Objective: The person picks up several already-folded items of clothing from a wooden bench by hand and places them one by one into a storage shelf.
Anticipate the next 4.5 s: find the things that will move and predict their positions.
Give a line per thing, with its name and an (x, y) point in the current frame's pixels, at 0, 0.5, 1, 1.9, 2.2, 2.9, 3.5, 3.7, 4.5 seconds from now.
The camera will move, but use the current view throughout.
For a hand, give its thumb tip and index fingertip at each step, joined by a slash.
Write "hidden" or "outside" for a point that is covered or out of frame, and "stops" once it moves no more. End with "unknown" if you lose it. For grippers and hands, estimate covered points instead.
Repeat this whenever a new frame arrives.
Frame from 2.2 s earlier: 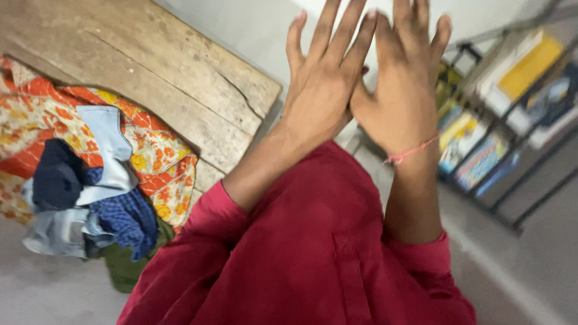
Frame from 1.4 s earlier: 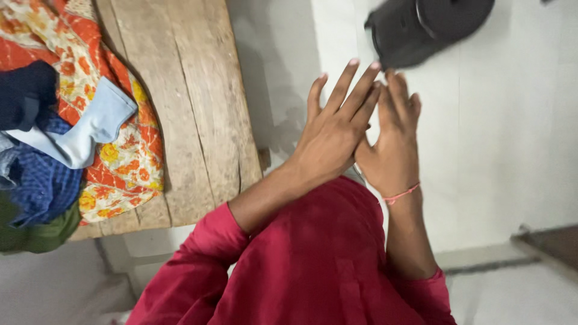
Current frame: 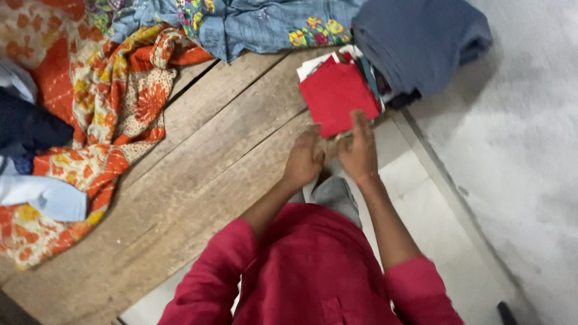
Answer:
red-topped stack of folded clothes: (339, 97) (337, 109) (315, 118) (217, 287) outside outside outside outside outside
left hand: (321, 153)/(318, 126) (335, 108)/(331, 109) (307, 134)/(297, 124) outside outside outside outside outside outside
right hand: (340, 136)/(354, 107) (352, 105)/(357, 96) (332, 113)/(313, 102) outside outside outside outside outside outside

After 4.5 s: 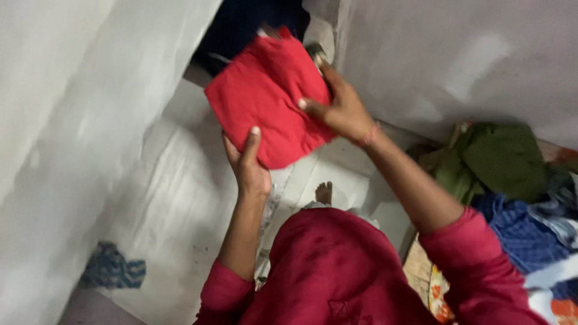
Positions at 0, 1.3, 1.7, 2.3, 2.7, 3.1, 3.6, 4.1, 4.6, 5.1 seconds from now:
red-topped stack of folded clothes: (270, 99) (262, 53) (261, 12) (260, 1) (260, 1) hidden hidden hidden hidden hidden
left hand: (256, 129)/(234, 110) (227, 48)/(225, 42) (267, 31)/(232, 30) (410, 110)/(424, 94) (484, 295)/(502, 292) outside outside outside outside outside
right hand: (298, 101)/(318, 56) (250, 0)/outside (289, 43)/(273, 4) (429, 116)/(432, 86) (502, 314)/(508, 314) outside outside outside outside outside

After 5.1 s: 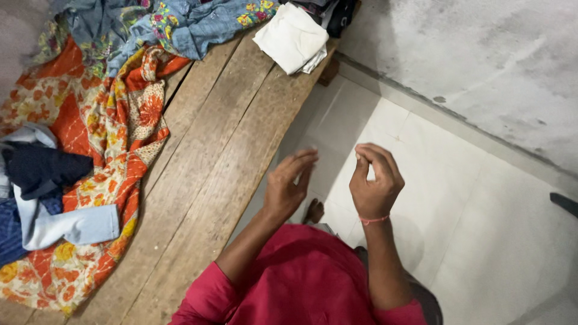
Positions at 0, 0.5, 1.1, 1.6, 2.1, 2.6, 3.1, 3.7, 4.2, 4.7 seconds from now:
white-topped stack of folded clothes: (292, 38) (292, 38) (294, 52) (290, 35) (266, 44) (262, 177) (209, 294) outside outside outside
left hand: (314, 169)/(316, 157) (303, 66)/(290, 52) (294, 44)/(287, 58) (286, 21)/(278, 35) (296, 44)/(266, 62) (308, 204)/(274, 220) outside outside outside outside
right hand: (363, 152)/(361, 147) (333, 54)/(339, 42) (312, 37)/(323, 44) (311, 20)/(304, 30) (302, 14)/(275, 32) (287, 141)/(258, 155) (203, 279)/(180, 295) outside outside outside

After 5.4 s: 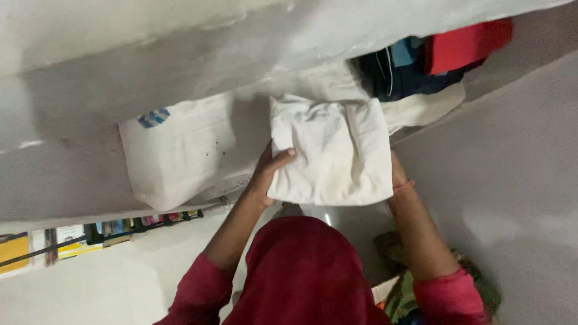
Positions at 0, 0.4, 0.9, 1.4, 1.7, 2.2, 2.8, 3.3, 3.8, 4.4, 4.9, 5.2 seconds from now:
white-topped stack of folded clothes: (330, 152) (328, 99) (326, 76) (326, 76) (326, 76) hidden hidden hidden hidden hidden hidden hidden
left hand: (293, 153)/(288, 130) (283, 83)/(276, 84) (324, 120)/(284, 110) (274, 214)/(247, 200) (198, 289)/(151, 296) outside outside outside outside outside outside outside
right hand: (386, 131)/(374, 122) (377, 60)/(364, 60) (348, 132)/(341, 100) (280, 200)/(249, 188) (187, 293)/(149, 289) outside outside outside outside outside outside outside

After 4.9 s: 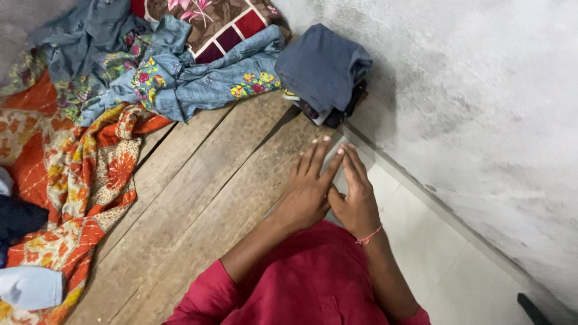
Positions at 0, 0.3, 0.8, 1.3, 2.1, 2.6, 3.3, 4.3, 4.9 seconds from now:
blue-grey stack of folded clothes: (322, 67) (322, 67) (322, 92) (313, 92) (306, 93) (284, 88) (222, 216) outside outside
left hand: (330, 195)/(339, 150) (323, 100)/(310, 69) (308, 50)/(274, 63) (290, 55)/(287, 76) (290, 61)/(287, 92) (266, 68)/(254, 82) (204, 293)/(185, 293) outside outside
right hand: (331, 183)/(344, 145) (361, 90)/(372, 77) (344, 61)/(353, 61) (330, 51)/(332, 52) (348, 19)/(331, 51) (302, 28)/(288, 27) (219, 226)/(189, 215) outside outside

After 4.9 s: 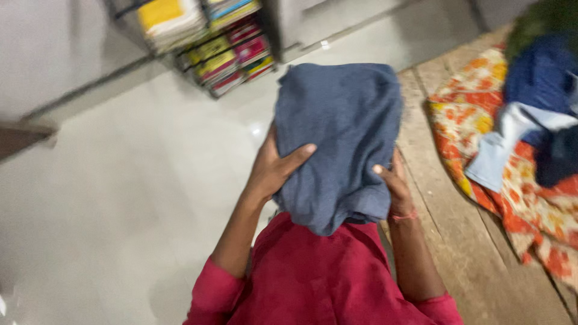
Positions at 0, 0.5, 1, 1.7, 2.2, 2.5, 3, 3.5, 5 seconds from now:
blue-grey stack of folded clothes: (337, 144) (368, 31) outside outside outside outside outside outside hidden
left hand: (313, 148)/(289, 112) outside outside outside outside outside outside outside (231, 162)/(222, 191)
right hand: (374, 168)/(379, 131) (423, 3)/outside outside outside unknown

